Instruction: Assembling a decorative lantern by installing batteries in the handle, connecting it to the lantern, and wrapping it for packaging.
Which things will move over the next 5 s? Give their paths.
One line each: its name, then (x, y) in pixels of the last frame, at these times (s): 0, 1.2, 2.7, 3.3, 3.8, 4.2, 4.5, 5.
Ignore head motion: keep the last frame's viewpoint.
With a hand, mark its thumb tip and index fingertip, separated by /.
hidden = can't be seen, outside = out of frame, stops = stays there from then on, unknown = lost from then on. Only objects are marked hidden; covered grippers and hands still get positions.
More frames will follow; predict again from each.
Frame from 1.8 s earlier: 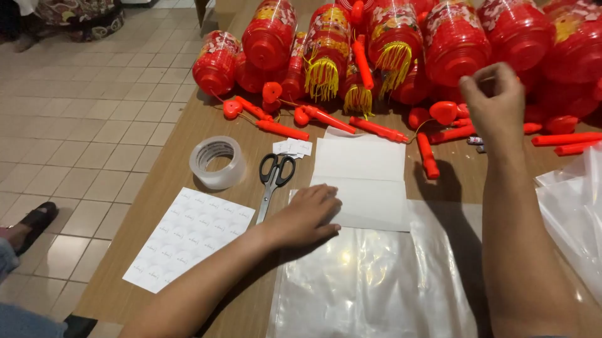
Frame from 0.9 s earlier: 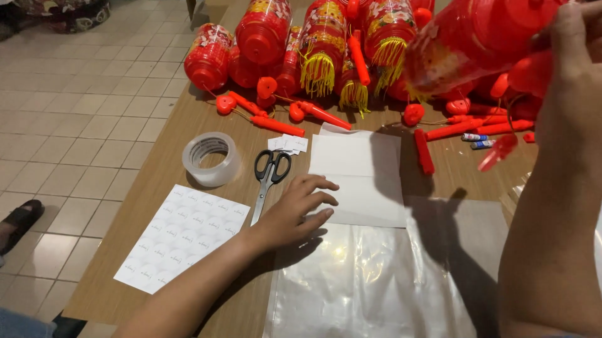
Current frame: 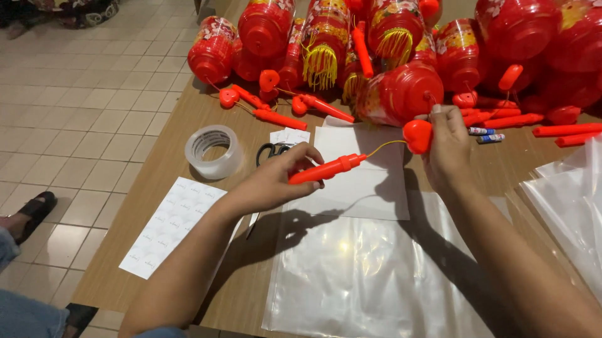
red tube lantern handle: (322, 171) (343, 143) (343, 156) (342, 154) (343, 156) (339, 164) (317, 143) (334, 136)
red handle cap on a wire: (353, 161) (389, 143) (377, 143) (376, 143) (376, 144) (370, 152) (394, 143) (340, 188)
left hand: (321, 191)/(324, 168) (341, 151)/(336, 134) (349, 162)/(337, 163) (348, 160)/(335, 160) (349, 163)/(337, 164) (339, 159)/(324, 185) (319, 133)/(315, 162) (336, 147)/(337, 147)
right hand: (439, 108)/(434, 116) (384, 153)/(377, 149) (379, 160)/(373, 144) (377, 154)/(374, 148) (376, 156)/(370, 145) (373, 166)/(368, 153) (399, 151)/(397, 142) (377, 156)/(368, 143)

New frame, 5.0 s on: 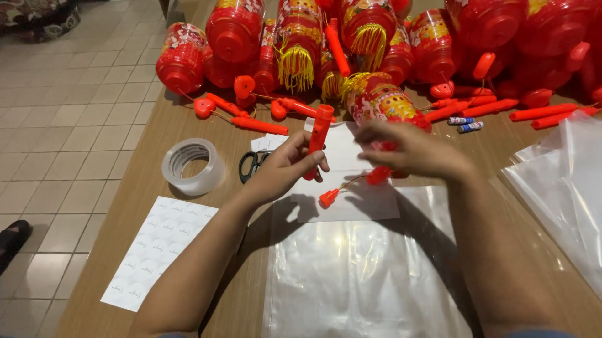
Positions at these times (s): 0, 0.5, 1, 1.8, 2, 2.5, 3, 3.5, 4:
red tube lantern handle: (318, 141) (330, 152) (341, 184) (353, 177) (351, 177) (343, 162) (359, 194) stops
blue and white battery: (470, 127) (472, 127) (473, 138) (396, 153) (384, 154) hidden hidden hidden hidden
blue and white battery: (460, 120) (460, 120) (460, 120) (460, 120) (460, 120) (460, 120) (458, 124) (456, 137) (439, 112)
left hand: (321, 154)/(322, 154) (338, 169)/(335, 158) (337, 179)/(348, 161) (351, 196)/(346, 181) (351, 196)/(348, 181) (347, 182)/(345, 171) (362, 216)/(359, 202) (361, 215)/(356, 203) (360, 213)/(363, 203)
right hand: (363, 159)/(353, 145) (459, 134)/(470, 124) (466, 144)/(479, 142) (399, 168)/(386, 154) (389, 170)/(371, 152) (461, 92)/(460, 86) (461, 129)/(455, 122) (452, 141)/(456, 139) (447, 115)/(436, 95)

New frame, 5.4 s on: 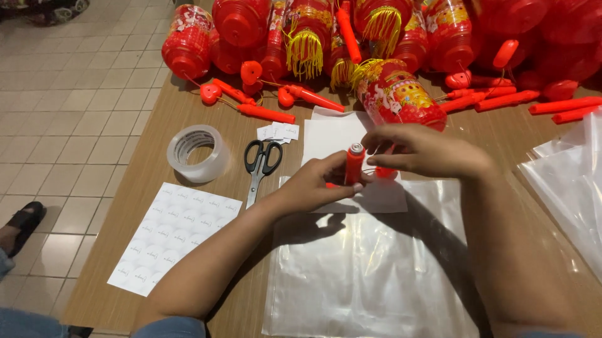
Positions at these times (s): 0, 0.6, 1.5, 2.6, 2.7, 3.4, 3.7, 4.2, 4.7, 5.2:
red tube lantern handle: (354, 166) (352, 174) (348, 175) (356, 173) (357, 175) (353, 206) (351, 205) (348, 197) (346, 198) (351, 202)
red handle cap on a wire: hidden hidden (382, 163) (389, 165) (390, 166) (384, 201) (380, 203) (373, 198) (370, 199) (377, 203)
blue and white battery: (356, 149) (361, 160) (366, 165) hidden hidden hidden hidden hidden hidden hidden
left hand: (362, 192)/(365, 171) (355, 196)/(367, 176) (342, 191)/(344, 187) (356, 188)/(356, 186) (358, 189)/(360, 186) (355, 213)/(363, 215) (346, 215)/(350, 197) (342, 206)/(345, 190) (342, 206)/(343, 192) (346, 212)/(346, 196)
right hand: (372, 163)/(363, 152) (349, 188)/(344, 185) (392, 177)/(391, 169) (392, 177)/(392, 172) (393, 176)/(394, 173) (391, 210)/(386, 200) (377, 229)/(374, 207) (369, 209)/(365, 191) (363, 212)/(359, 194) (365, 223)/(359, 208)

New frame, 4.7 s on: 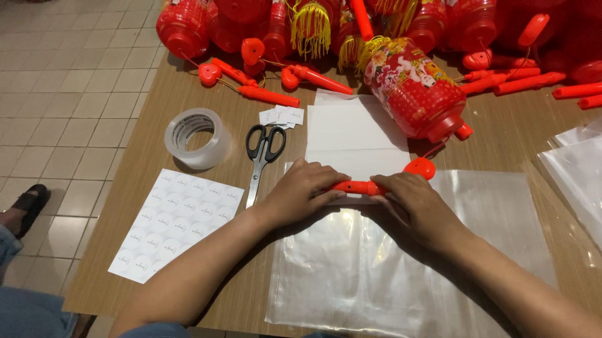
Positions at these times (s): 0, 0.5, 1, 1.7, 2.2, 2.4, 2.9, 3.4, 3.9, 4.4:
red tube lantern handle: (352, 187) (357, 192) (355, 195) (355, 197) (352, 199) (351, 199) (355, 197) (356, 203) stops
red handle cap on a wire: (378, 189) (386, 193) (386, 195) (386, 198) (381, 200) (383, 198) (386, 193) (383, 203) stops
left hand: (348, 196)/(349, 180) (352, 202)/(352, 185) (351, 201)/(355, 190) (346, 201)/(355, 196) (349, 206)/(356, 198) (351, 208)/(355, 197) (354, 205)/(354, 191) (351, 201)/(346, 218) (359, 215)/(358, 194) (356, 215)/(355, 195)
right hand: (371, 203)/(366, 183) (372, 215)/(366, 198) (376, 212)/(372, 194) (380, 220)/(376, 198) (378, 223)/(373, 203) (371, 218)/(365, 201) (366, 204)/(362, 192) (375, 210)/(374, 212) (378, 201)/(373, 216) (366, 212)/(360, 207)

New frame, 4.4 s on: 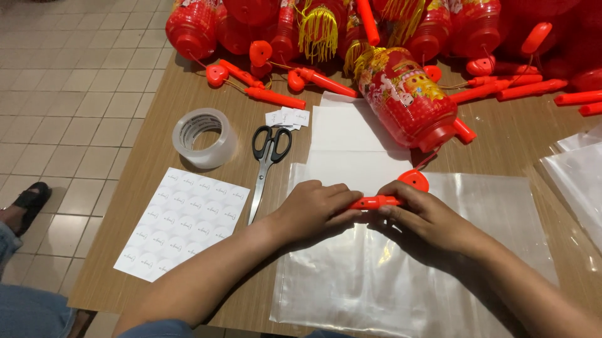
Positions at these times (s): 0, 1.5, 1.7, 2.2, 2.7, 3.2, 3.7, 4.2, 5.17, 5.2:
red plastic lantern with yellow tassel: (407, 99) (407, 99) (407, 99) (407, 99) (407, 99) (407, 99) (407, 99) (412, 101) (394, 133) (392, 136)
red tube lantern handle: (364, 203) (365, 208) (366, 212) (369, 214) (370, 216) (367, 206) (364, 201) (333, 166) (350, 235) (352, 240)
red handle cap on a wire: (389, 201) (390, 207) (390, 211) (391, 215) (392, 217) (388, 197) (386, 191) (344, 144) (373, 242) (375, 249)
left hand: (362, 215)/(360, 196) (365, 220)/(363, 201) (366, 224)/(365, 205) (365, 227)/(365, 207) (365, 231)/(363, 212) (368, 217)/(376, 205) (365, 210)/(370, 208) (327, 170)/(340, 173) (355, 248)/(347, 233) (358, 255)/(348, 237)
right hand: (372, 213)/(365, 208) (380, 218)/(372, 207) (381, 217)/(373, 217) (381, 224)/(372, 215) (378, 228)/(366, 219) (391, 209)/(381, 189) (389, 208)/(385, 181) (427, 164)/(450, 153) (419, 174)/(424, 172) (423, 173)/(427, 170)

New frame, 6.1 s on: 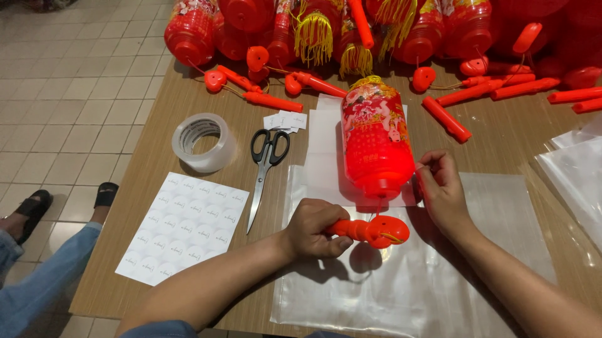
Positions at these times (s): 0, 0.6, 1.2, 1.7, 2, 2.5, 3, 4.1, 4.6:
red plastic lantern with yellow tassel: (376, 137) (378, 138) (379, 136) (410, 96) stops
red tube lantern handle: (344, 228) (324, 173) (330, 170) (338, 175) (351, 191) (359, 204) (353, 208) (355, 202) (360, 206)
red handle cap on a wire: (365, 231) (332, 145) (340, 151) (355, 154) (373, 186) (381, 203) (380, 208) (381, 202) (386, 206)
left hand: (352, 240)/(345, 229) (319, 161)/(332, 181) (330, 178)/(338, 180) (346, 191)/(337, 171) (348, 201)/(333, 201) (358, 213)/(358, 195) (358, 224)/(366, 216) (358, 211)/(362, 193) (361, 219)/(362, 195)
right hand: (421, 167)/(422, 165) (422, 167)/(421, 164) (399, 194)/(403, 177) (414, 168)/(420, 146) (405, 183)/(400, 162) (379, 206)/(378, 208) (381, 225)/(379, 211) (368, 221)/(370, 198) (381, 216)/(379, 197)

